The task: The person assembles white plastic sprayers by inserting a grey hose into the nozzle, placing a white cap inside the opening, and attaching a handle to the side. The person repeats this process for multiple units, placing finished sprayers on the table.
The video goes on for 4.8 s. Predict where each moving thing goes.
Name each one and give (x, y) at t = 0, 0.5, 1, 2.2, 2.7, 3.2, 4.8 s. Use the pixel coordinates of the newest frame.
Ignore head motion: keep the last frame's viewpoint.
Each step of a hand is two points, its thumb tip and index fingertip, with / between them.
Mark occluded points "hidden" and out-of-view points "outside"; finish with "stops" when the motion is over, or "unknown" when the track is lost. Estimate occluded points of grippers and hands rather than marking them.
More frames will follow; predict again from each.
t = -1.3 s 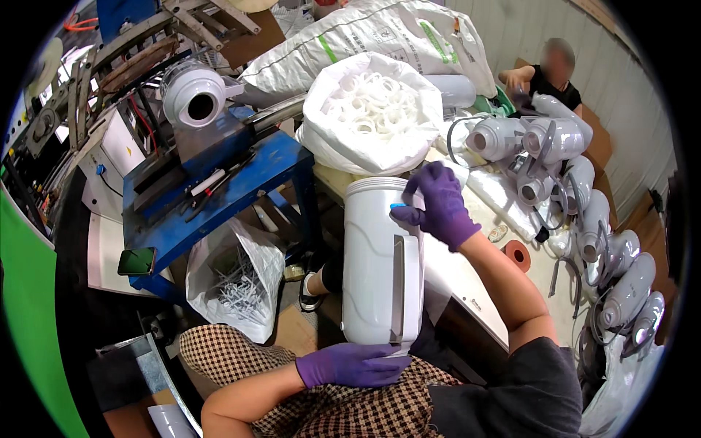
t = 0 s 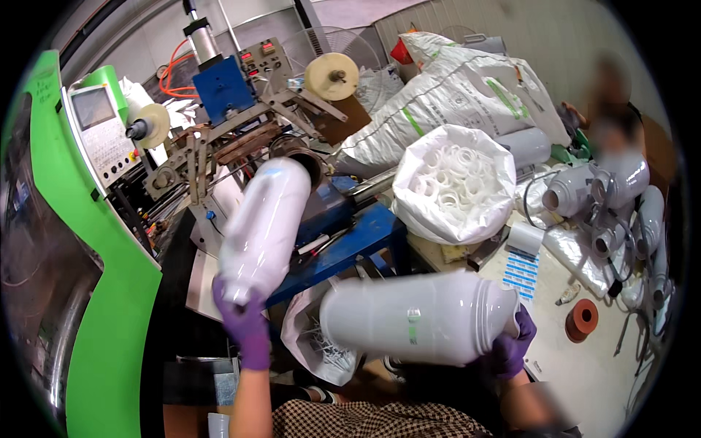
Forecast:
white plastic flask body: (263, 228) (303, 161) (231, 227) stops
white plastic flask body: (416, 318) (400, 380) (393, 361) (367, 366) (348, 373) (328, 377) (331, 376)
grey curved plastic handle: hidden hidden (651, 316) (314, 258) (297, 273) (267, 269) (254, 289)
left hand: (258, 290)/(232, 276) (320, 197)/(330, 176) (356, 320)/(360, 309) (302, 294)/(344, 285) (319, 302)/(336, 292) (295, 308)/(317, 311) (301, 306)/(328, 299)
right hand: (486, 337)/(492, 325) (425, 382)/(436, 366) (482, 360)/(488, 327) (405, 259)/(391, 262) (380, 262)/(355, 267) (365, 276)/(333, 276) (328, 301)/(327, 302)

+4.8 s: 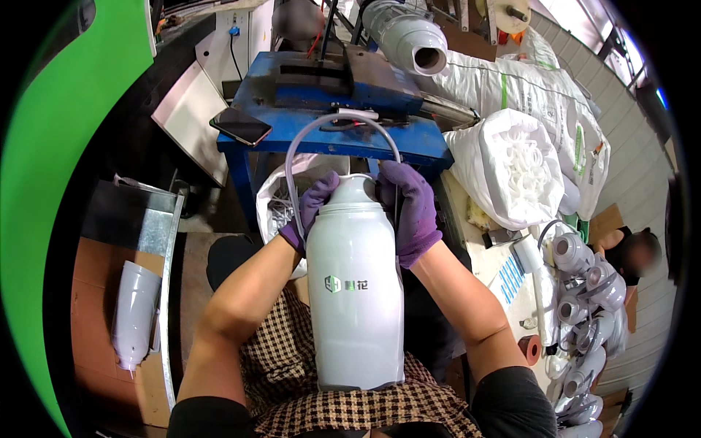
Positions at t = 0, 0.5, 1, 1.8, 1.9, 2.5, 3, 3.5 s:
white plastic flask body: (355, 287) (365, 292) (598, 222) hidden hidden hidden hidden hidden
grey curved plastic handle: (342, 116) (379, 124) (623, 329) hidden hidden hidden hidden hidden
left hand: (328, 172)/(363, 181) (342, 169)/(376, 180) (333, 200)/(336, 198) (504, 370)/(511, 353) (489, 368)/(506, 333) (435, 341)/(444, 314) (379, 291)/(373, 286) (359, 289)/(356, 284)
right hand: (379, 186)/(377, 186) (397, 185)/(375, 175) (609, 299)/(604, 282) (471, 271)/(472, 257) (401, 263)/(399, 249) (371, 276)/(367, 265) (372, 277)/(359, 279) (354, 283)/(344, 282)

